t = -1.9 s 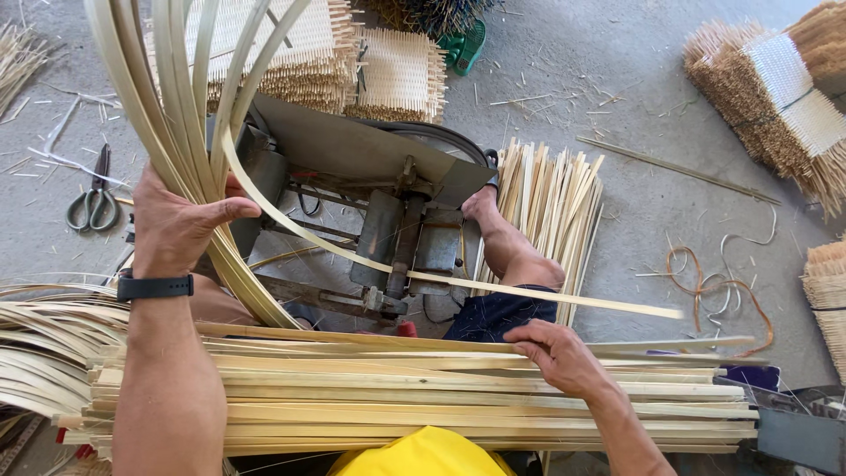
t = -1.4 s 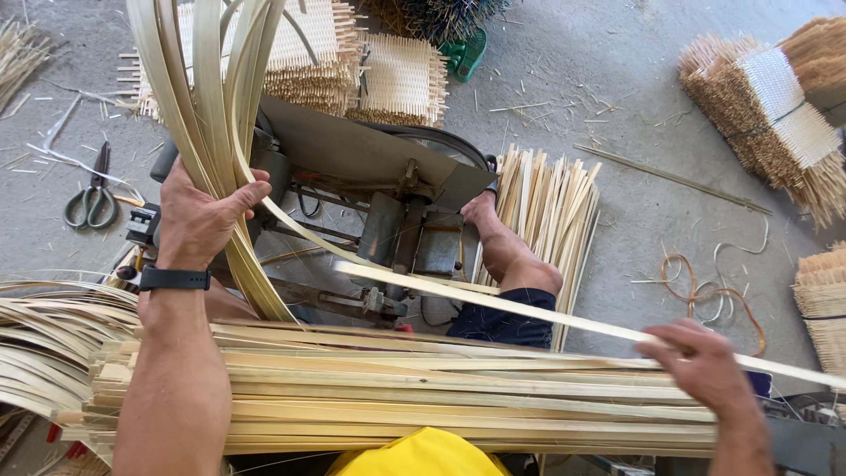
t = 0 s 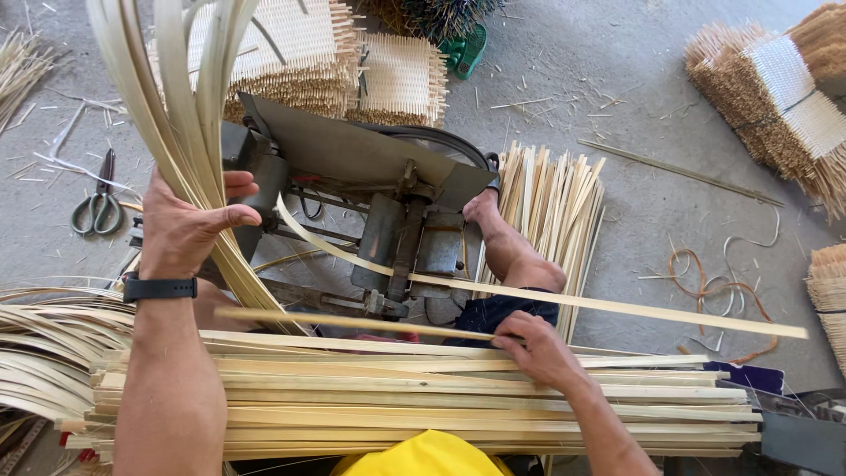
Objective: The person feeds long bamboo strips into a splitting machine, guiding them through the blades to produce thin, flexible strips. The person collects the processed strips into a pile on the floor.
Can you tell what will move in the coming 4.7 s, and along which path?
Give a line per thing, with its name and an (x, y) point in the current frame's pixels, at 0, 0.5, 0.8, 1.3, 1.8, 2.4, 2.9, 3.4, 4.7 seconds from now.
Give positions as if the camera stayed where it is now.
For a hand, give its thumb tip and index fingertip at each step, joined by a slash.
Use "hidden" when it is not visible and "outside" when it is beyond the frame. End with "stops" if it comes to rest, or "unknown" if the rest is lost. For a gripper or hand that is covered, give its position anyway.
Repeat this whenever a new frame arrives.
bundle of thin curved bamboo strips: (192, 172) (223, 171) (230, 172) (195, 165) (173, 171) (211, 179) (208, 175) (178, 171) (206, 178)
long bamboo strip: (529, 294) (291, 222) (277, 124) (265, 79) hidden hidden hidden hidden hidden
long bamboo strip: (469, 335) (617, 316) (668, 336) (668, 331) (592, 308) (422, 277) (235, 181) (203, 158) hidden
long bamboo strip: hidden hidden hidden hidden (438, 349) (476, 339) (619, 316) (660, 330) (388, 271)
long bamboo strip: hidden hidden hidden hidden hidden hidden (453, 357) (453, 357) (475, 355)
left hand: (257, 213)/(215, 156) (275, 201)/(243, 163) (278, 193)/(253, 160) (246, 175)/(229, 152) (246, 191)/(210, 173) (270, 204)/(241, 172) (259, 186)/(239, 172) (225, 175)/(210, 168) (267, 207)/(231, 163)
right hand: (496, 340)/(499, 335) (635, 327)/(637, 323) (676, 343)/(686, 337) (648, 336)/(665, 333) (517, 323)/(522, 307) (528, 336)/(525, 339) (644, 339)/(656, 326) (672, 339)/(696, 337) (498, 356)/(497, 347)

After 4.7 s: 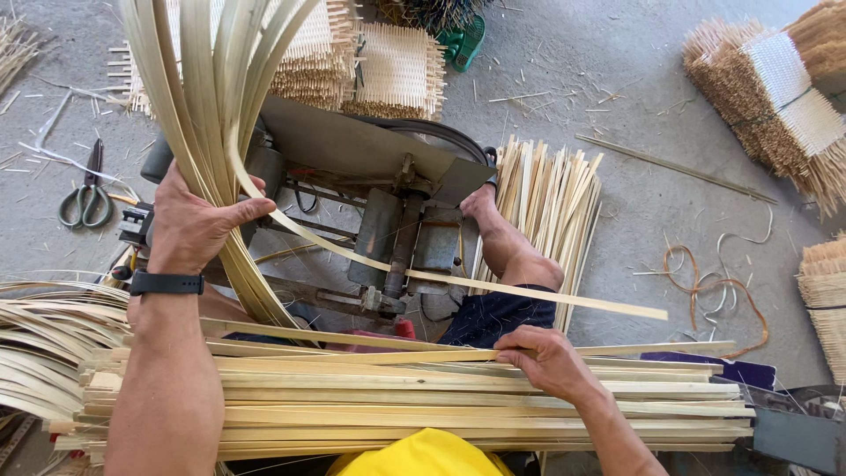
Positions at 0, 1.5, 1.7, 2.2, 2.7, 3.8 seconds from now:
bundle of thin curved bamboo strips: (209, 172) (177, 166) (191, 167) (211, 172) (208, 169) (178, 165)
long bamboo strip: (476, 354) (587, 305) (558, 299) (344, 253) (221, 163) hidden
long bamboo strip: hidden (447, 343) (452, 344) (569, 320) (662, 328) (534, 297)
left hand: (270, 202)/(234, 157) (245, 187)/(206, 153) (253, 196)/(214, 146) (268, 189)/(237, 156) (259, 181)/(235, 159) (244, 190)/(203, 138)
right hand: (499, 356)/(498, 347) (555, 325)/(561, 312) (500, 353)/(500, 339) (601, 327)/(607, 331) (705, 342)/(732, 351) (485, 369)/(482, 362)

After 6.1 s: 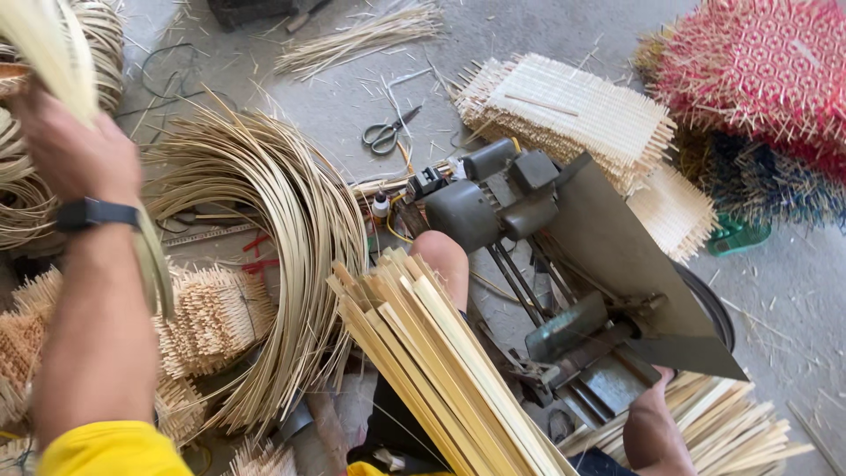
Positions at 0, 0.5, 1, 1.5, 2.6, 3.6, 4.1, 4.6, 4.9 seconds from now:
bundle of thin curved bamboo strips: (73, 93) (297, 233) (321, 242) hidden hidden hidden hidden hidden hidden
long bamboo strip: hidden hidden hidden outside outside outside (550, 291) (610, 280) (619, 290)
long bamboo strip: hidden hidden hidden hidden (638, 445) (684, 471) outside outside outside
left hand: (102, 112)/(61, 90) (315, 268)/(269, 240) (337, 290)/(276, 267) (339, 183)/(305, 154) (561, 250)/(558, 222) (560, 256)/(531, 238) (556, 284)/(557, 280) (576, 273)/(575, 272) (594, 262)/(594, 262)

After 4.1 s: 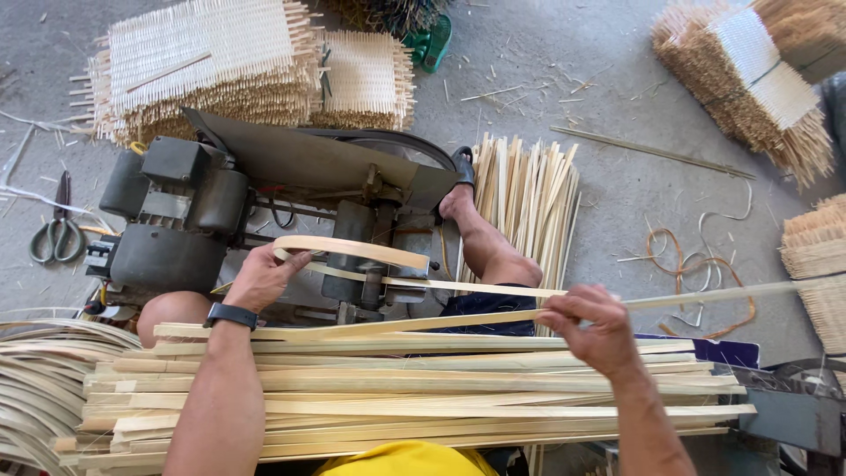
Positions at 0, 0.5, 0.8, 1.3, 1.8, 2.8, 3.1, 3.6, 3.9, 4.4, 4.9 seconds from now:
long bamboo strip: (311, 264) (340, 219) (338, 230) (186, 77) (94, 105) (145, 89) (11, 60) outside outside (204, 150) (198, 130)
long bamboo strip: (555, 312) (642, 336) (638, 335) (584, 325) (509, 312) (163, 220) (59, 172) outside (19, 154) (249, 140) (243, 121)
long bamboo strip: hidden hidden hidden hidden (443, 357) (637, 342) (638, 337) (560, 323) (528, 316) (288, 267) (314, 223)
long bamboo strip: hidden hidden hidden hidden hidden hidden hidden hidden hidden (439, 360) (517, 356)
left hand: (308, 255)/(312, 247) (302, 239)/(307, 235) (291, 227)/(298, 223) (111, 186)/(152, 206) (169, 252)/(157, 236) (174, 216)/(189, 219) (63, 168)/(89, 179) (48, 191)/(39, 201) (131, 250)/(85, 220) (295, 268)/(249, 227) (281, 236)/(239, 222)
right hand: (538, 318)/(542, 310) (601, 332)/(614, 330) (580, 328)/(592, 325) (497, 320)/(506, 305) (463, 366)/(467, 354) (651, 349)/(665, 349) (644, 341)/(659, 339) (557, 322)/(560, 318) (546, 324)/(554, 312) (444, 368)/(445, 353) (521, 361)/(521, 353)

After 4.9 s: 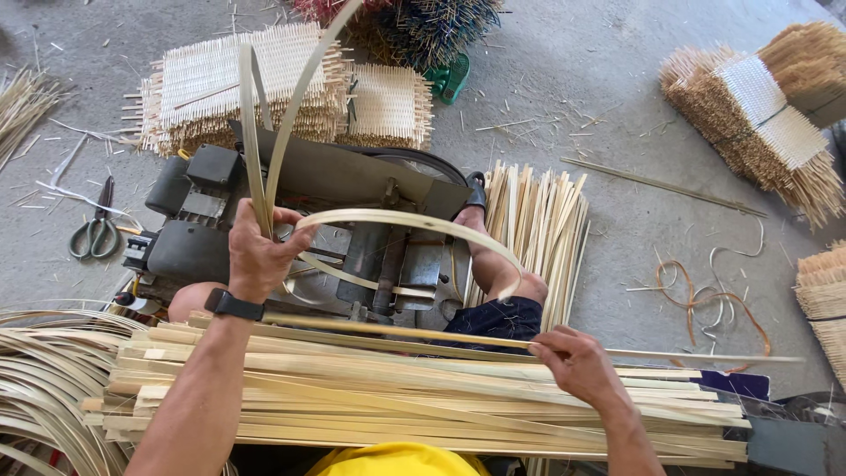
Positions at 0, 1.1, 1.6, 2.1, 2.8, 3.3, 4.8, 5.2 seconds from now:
long bamboo strip: (251, 132) outside (19, 448) hidden hidden hidden hidden hidden
long bamboo strip: (287, 126) outside (25, 443) hidden hidden hidden hidden hidden
long bamboo strip: (344, 216) outside (32, 442) hidden hidden hidden hidden hidden
long bamboo strip: (529, 345) hidden hidden (504, 286) (610, 313) (535, 301) (211, 168) (213, 136)
long bamboo strip: hidden hidden hidden hidden hidden (460, 343) (625, 325) (610, 316)
left hand: (316, 225)/(280, 213) outside (69, 427)/(74, 435) outside (321, 228)/(296, 213) (332, 262)/(295, 233) (264, 217)/(259, 209) (216, 202)/(229, 212)

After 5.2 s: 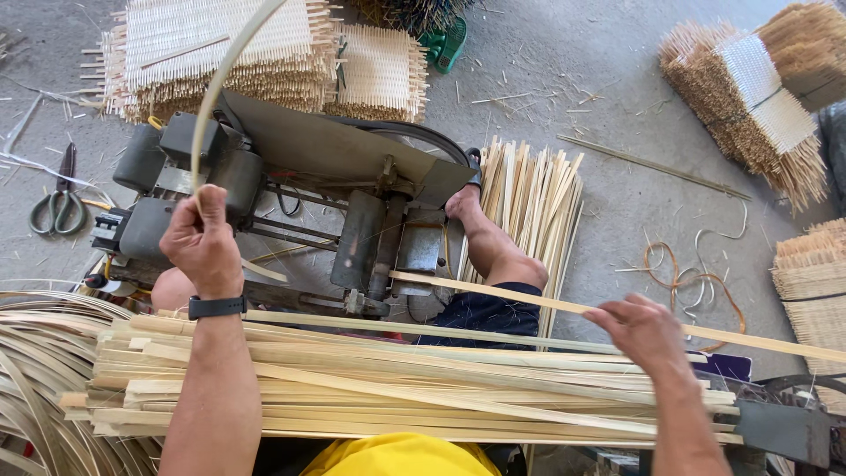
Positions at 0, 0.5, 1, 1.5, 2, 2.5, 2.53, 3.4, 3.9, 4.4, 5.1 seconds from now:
long bamboo strip: (205, 112) (133, 114) (169, 102) (174, 103) (184, 103) (126, 108) (147, 147) (92, 133) (74, 168) (130, 101) (94, 119)
long bamboo strip: (621, 316) (546, 293) (355, 265) (172, 163) (154, 136) (97, 114) (105, 120) (76, 183) (103, 170) (108, 111) (71, 135)
long bamboo strip: (463, 335) (469, 332) (575, 320) (645, 320) (623, 307) (628, 293) (629, 293) (447, 278) (245, 220) (177, 176) (80, 188)
long bamboo strip: hidden hidden hidden hidden hidden hidden hidden (472, 349) (470, 340) (492, 350) (623, 309)
left hand: (209, 188)/(223, 199) (262, 214)/(225, 191) (237, 198)/(235, 195) (236, 193)/(239, 191) (232, 193)/(240, 189) (186, 198)/(192, 203) (192, 198)/(192, 204) (204, 194)/(114, 194) (206, 203)/(155, 202) (242, 191)/(214, 195) (173, 188)/(160, 195)
right hand: (586, 319)/(599, 315) (472, 340)/(477, 329) (576, 331)/(575, 320) (653, 338)/(666, 322) (611, 319)/(622, 302) (627, 309)/(638, 296) (621, 309)/(630, 297) (481, 345)/(483, 341) (470, 343)/(471, 332) (477, 350)/(482, 346) (635, 321)/(650, 314)

